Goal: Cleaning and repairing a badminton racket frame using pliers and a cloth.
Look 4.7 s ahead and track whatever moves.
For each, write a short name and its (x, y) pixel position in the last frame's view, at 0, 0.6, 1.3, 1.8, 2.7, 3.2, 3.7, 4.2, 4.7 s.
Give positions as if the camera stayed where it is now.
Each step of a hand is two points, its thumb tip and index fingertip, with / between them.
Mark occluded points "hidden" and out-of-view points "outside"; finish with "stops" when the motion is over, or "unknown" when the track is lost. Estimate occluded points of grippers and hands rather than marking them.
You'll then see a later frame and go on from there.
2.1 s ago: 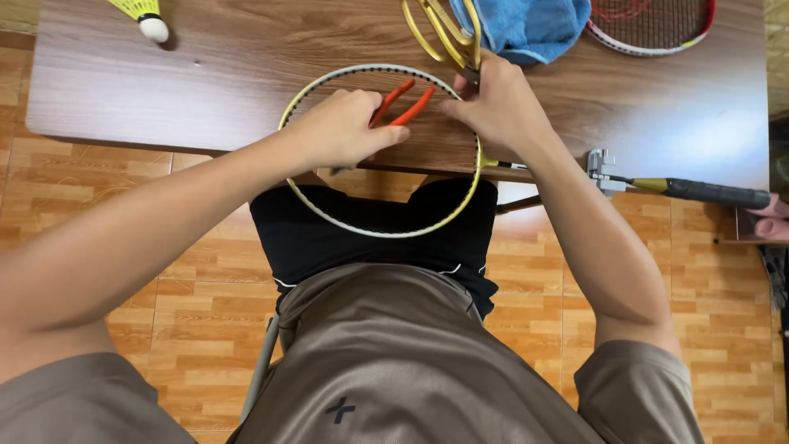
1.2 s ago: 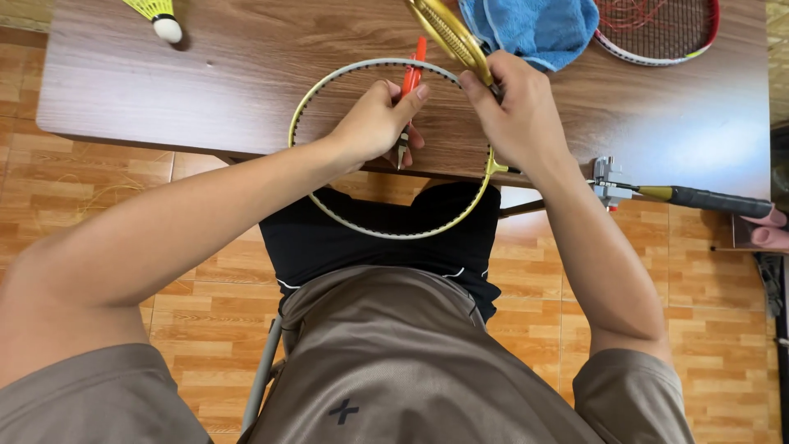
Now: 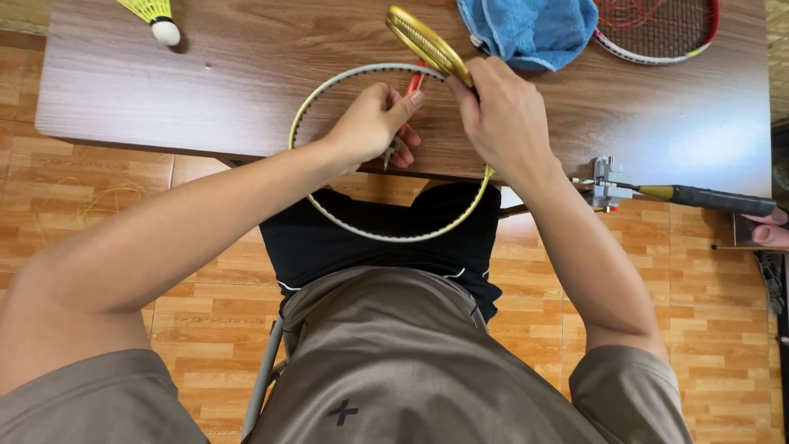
red-handled cutting pliers: (404, 111) (401, 112) (404, 112) (395, 110) (207, 122) (264, 185) (213, 190) (342, 270) (383, 158)
gold-handled scissors: (451, 67) (450, 88) (480, 57) (450, 52) stops
left hand: (420, 89)/(401, 109) (420, 87)/(399, 109) (419, 90)/(402, 114) (406, 93)/(387, 135) (173, 109)/(218, 140) (297, 176)/(274, 191) (225, 185)/(223, 193) (367, 316)/(348, 260) (265, 120)/(275, 107)
right hand: (457, 76)/(473, 83) (454, 105)/(468, 103) (480, 80)/(485, 85) (463, 70)/(480, 46) (455, 78)/(443, 65) (612, 178)/(606, 172) (582, 189)/(582, 173) (386, 259)/(335, 232) (390, 192)/(417, 156)

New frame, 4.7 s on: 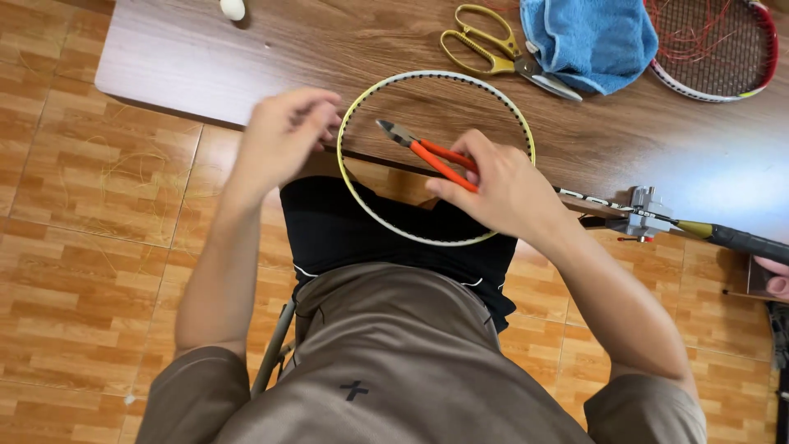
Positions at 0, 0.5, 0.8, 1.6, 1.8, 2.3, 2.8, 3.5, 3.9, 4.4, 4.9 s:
red-handled cutting pliers: (429, 153) (400, 120) (396, 113) (411, 125) (408, 126) stops
left hand: (321, 101)/(331, 90) (356, 122)/(349, 104) (356, 115)/(337, 110) (360, 112)/(346, 103) (357, 108)/(350, 102) (356, 108)/(351, 101) (355, 107)/(346, 106) stops
right hand: (432, 187)/(462, 156) (400, 144)/(432, 113) (396, 136)/(432, 110) (414, 157)/(450, 119) (410, 156)/(443, 121) (407, 157)/(440, 117) (409, 160)/(435, 112) (403, 155)/(440, 138) (408, 141)/(436, 158) (402, 145)/(436, 140) (396, 153)/(437, 142)

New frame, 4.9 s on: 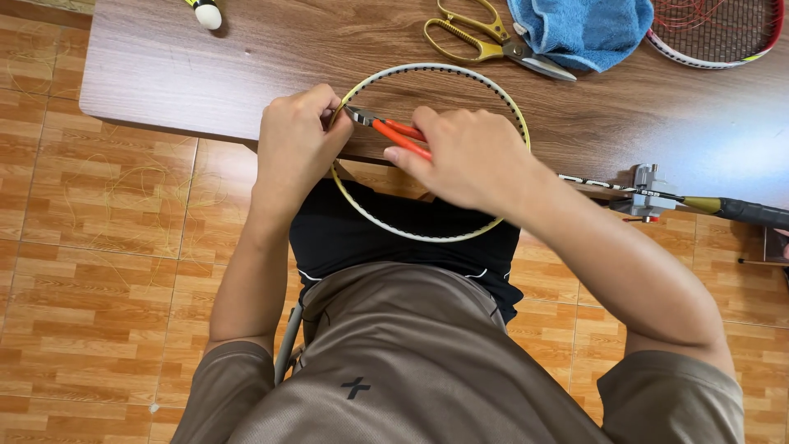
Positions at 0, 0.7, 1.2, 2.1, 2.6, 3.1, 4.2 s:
red-handled cutting pliers: (394, 131) (400, 130) (400, 123) (410, 148) (418, 111) (361, 101) (373, 116)
left hand: (344, 108)/(332, 114) (346, 105)/(332, 111) (346, 104)/(334, 111) (341, 114)/(346, 96) (350, 121)/(357, 100) (356, 128)/(352, 102) (356, 129)/(352, 98)
right hand: (388, 155)/(429, 140) (400, 155)/(441, 128) (402, 159)/(441, 119) (430, 142)/(397, 173) (436, 115)/(439, 128) (376, 114)/(427, 74) (386, 118)/(421, 68)

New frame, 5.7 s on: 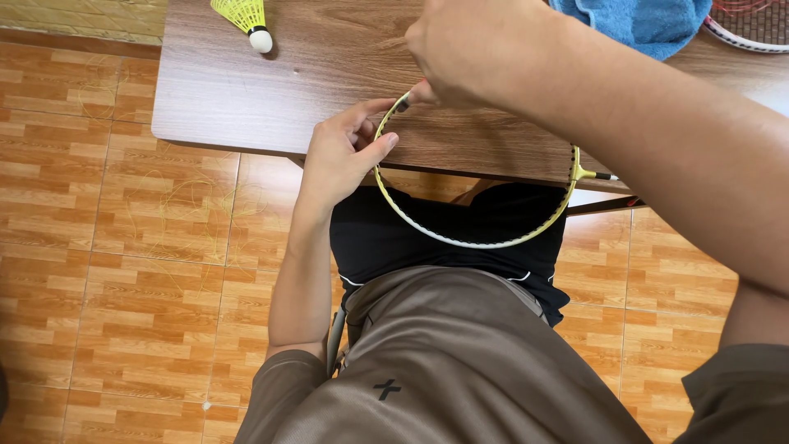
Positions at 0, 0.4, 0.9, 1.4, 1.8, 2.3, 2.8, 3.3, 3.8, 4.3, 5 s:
red-handled cutting pliers: (406, 102) (418, 114) (416, 102) (427, 100) (437, 114) (444, 108) (447, 94) (488, 87) (501, 129) (696, 46) (666, 118)
left hand: (396, 141)/(394, 105) (395, 137)/(394, 105) (401, 138)/(406, 98) (410, 125)/(423, 96) (409, 121)/(422, 93) (413, 114)/(427, 82) (417, 111)/(433, 81) (432, 95)/(452, 69) (430, 89)/(448, 65) (422, 92)/(432, 73) (418, 93)/(433, 79)
right hand: (422, 118)/(485, 74) (424, 113)/(480, 77) (420, 102)/(478, 74) (441, 114)/(498, 79) (442, 113)/(496, 77) (448, 111)/(503, 76) (452, 103)/(517, 69) (481, 110)/(540, 78) (515, 137)/(475, 153) (687, 64)/(679, 78) (650, 136)/(679, 104)

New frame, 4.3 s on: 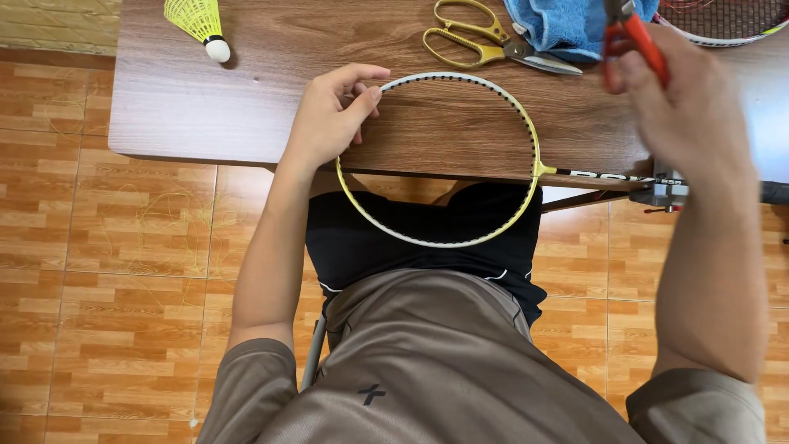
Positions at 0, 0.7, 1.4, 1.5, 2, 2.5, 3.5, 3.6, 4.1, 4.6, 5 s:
red-handled cutting pliers: (634, 35) (619, 106) (593, 101) (548, 113) (381, 154) (387, 147) (386, 132) (390, 145) (411, 207) (410, 221) (409, 221)
left hand: (378, 93)/(388, 74) (375, 95)/(389, 80) (327, 200)/(328, 180) (323, 198)/(349, 191) (338, 201)/(355, 192) (340, 192)/(344, 163) (339, 196)/(329, 159) (340, 196)/(324, 159) (340, 199)/(328, 157) (353, 212)/(362, 201) (353, 213)/(363, 201)
right hand: (627, 52)/(622, 67) (606, 124)/(630, 92) (584, 113)/(589, 116) (555, 125)/(528, 135) (400, 137)/(369, 167) (397, 131)/(369, 161) (395, 115)/(392, 145) (379, 134)/(395, 166) (409, 217)/(405, 201) (413, 228)/(408, 217) (414, 228)/(410, 217)

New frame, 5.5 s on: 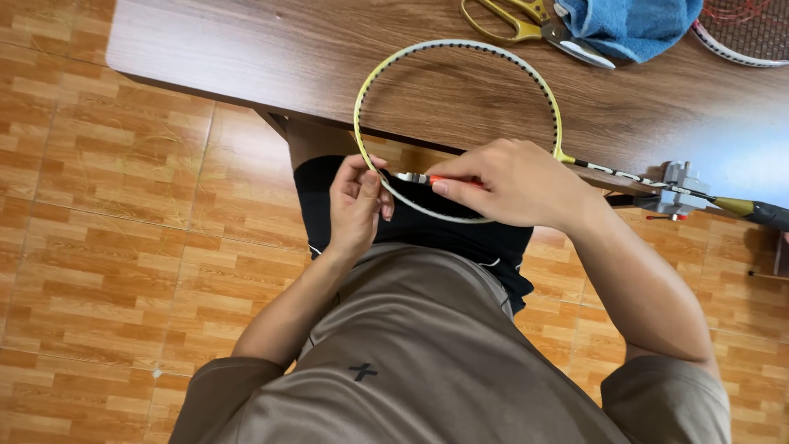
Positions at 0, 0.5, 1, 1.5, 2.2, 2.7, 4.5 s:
red-handled cutting pliers: (436, 180) (454, 186) (478, 201) (533, 196) (570, 165) (639, 106) outside
left hand: (372, 175)/(381, 165) (368, 173)/(378, 165) (369, 172)/(378, 166) (366, 173)/(377, 166) (365, 171)/(374, 165) (363, 170)/(370, 161) (369, 54)/(356, 23)
right hand: (437, 192)/(431, 183) (455, 200)/(451, 190) (478, 212)/(477, 208) (534, 207)/(527, 196) (564, 169)/(578, 149) (625, 120)/(645, 94) unknown

